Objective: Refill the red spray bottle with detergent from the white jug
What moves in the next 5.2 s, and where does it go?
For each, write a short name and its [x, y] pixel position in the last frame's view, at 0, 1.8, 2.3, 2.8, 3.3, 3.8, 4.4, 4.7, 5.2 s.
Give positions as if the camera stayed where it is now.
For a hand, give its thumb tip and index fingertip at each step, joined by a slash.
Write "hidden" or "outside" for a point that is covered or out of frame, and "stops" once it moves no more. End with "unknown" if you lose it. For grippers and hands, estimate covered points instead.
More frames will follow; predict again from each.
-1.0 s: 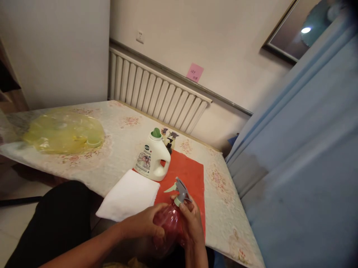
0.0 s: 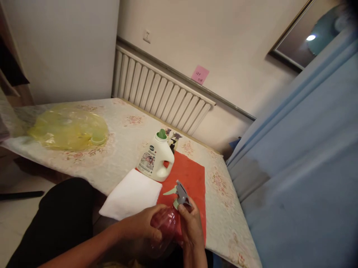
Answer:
red translucent spray bottle: [165, 227] hidden [156, 223] [151, 223] [150, 221] [149, 220] [152, 215] [156, 215] [158, 217]
grey trigger spray head with tube: [181, 194] [204, 188] [207, 187] [182, 187] [173, 187] stops
right hand: [179, 205]/[180, 195] [201, 196]/[205, 188] [204, 193]/[207, 190] [183, 189]/[185, 191] [174, 185]/[174, 188] [175, 190]/[174, 192] [172, 197]/[170, 195] [164, 212]/[164, 200] [161, 215]/[164, 202]

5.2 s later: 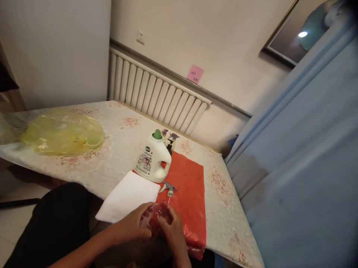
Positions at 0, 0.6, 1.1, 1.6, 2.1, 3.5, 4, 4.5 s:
red translucent spray bottle: [155, 219] [155, 220] [154, 221] [156, 218] [155, 200] hidden [146, 179] [150, 165]
white detergent jug with green spout: [152, 159] [152, 159] [152, 159] [152, 159] [152, 159] [146, 154] [174, 147] [187, 178]
left hand: [146, 235]/[157, 206] [145, 237]/[158, 207] [146, 236]/[159, 211] [146, 234]/[160, 212] [147, 206]/[163, 192] unknown
right hand: [158, 216]/[161, 203] [158, 218]/[162, 204] [158, 220]/[162, 206] [160, 219]/[163, 204] [174, 190]/[175, 187] [155, 154]/[159, 153] [182, 149]/[188, 148] [195, 175]/[200, 177]

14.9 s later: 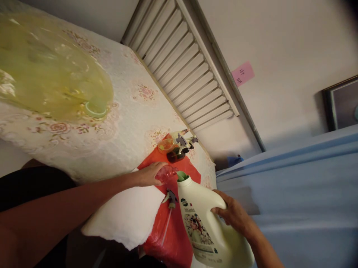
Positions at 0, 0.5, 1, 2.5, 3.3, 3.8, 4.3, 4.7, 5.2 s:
red translucent spray bottle: [166, 176] [165, 176] [165, 175] [166, 194] [166, 196] [171, 210] [176, 215] stops
grey trigger spray head with tube: [171, 198] [171, 198] [171, 198] [171, 198] [178, 202] [208, 223] [246, 248] [254, 244] [215, 228]
white detergent jug with green spout: [208, 223] [205, 222] [202, 211] [177, 162] stops
left hand: [161, 183]/[169, 166] [161, 183]/[169, 165] [159, 185]/[167, 164] [160, 207]/[170, 184] [162, 207]/[171, 186] [165, 223]/[174, 198] [171, 227]/[180, 203] stops
right hand: [213, 208]/[209, 194] [211, 209]/[208, 194] [214, 209]/[212, 201] [188, 174]/[190, 165] [171, 201]/[174, 204] [200, 219]/[197, 220] [228, 233]/[227, 227] [232, 223]/[232, 215] [202, 219]/[202, 210]

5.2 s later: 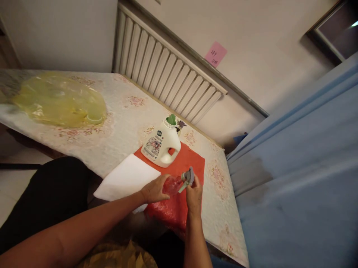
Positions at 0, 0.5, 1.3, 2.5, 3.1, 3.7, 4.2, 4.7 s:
grey trigger spray head with tube: [188, 177] [183, 180] [180, 178] [184, 177] stops
right hand: [184, 179]/[185, 173] [180, 183]/[179, 177] [178, 181]/[178, 175] [177, 181]/[178, 176] [177, 181]/[179, 178] [177, 181]/[178, 178] [174, 184]/[181, 176] unknown

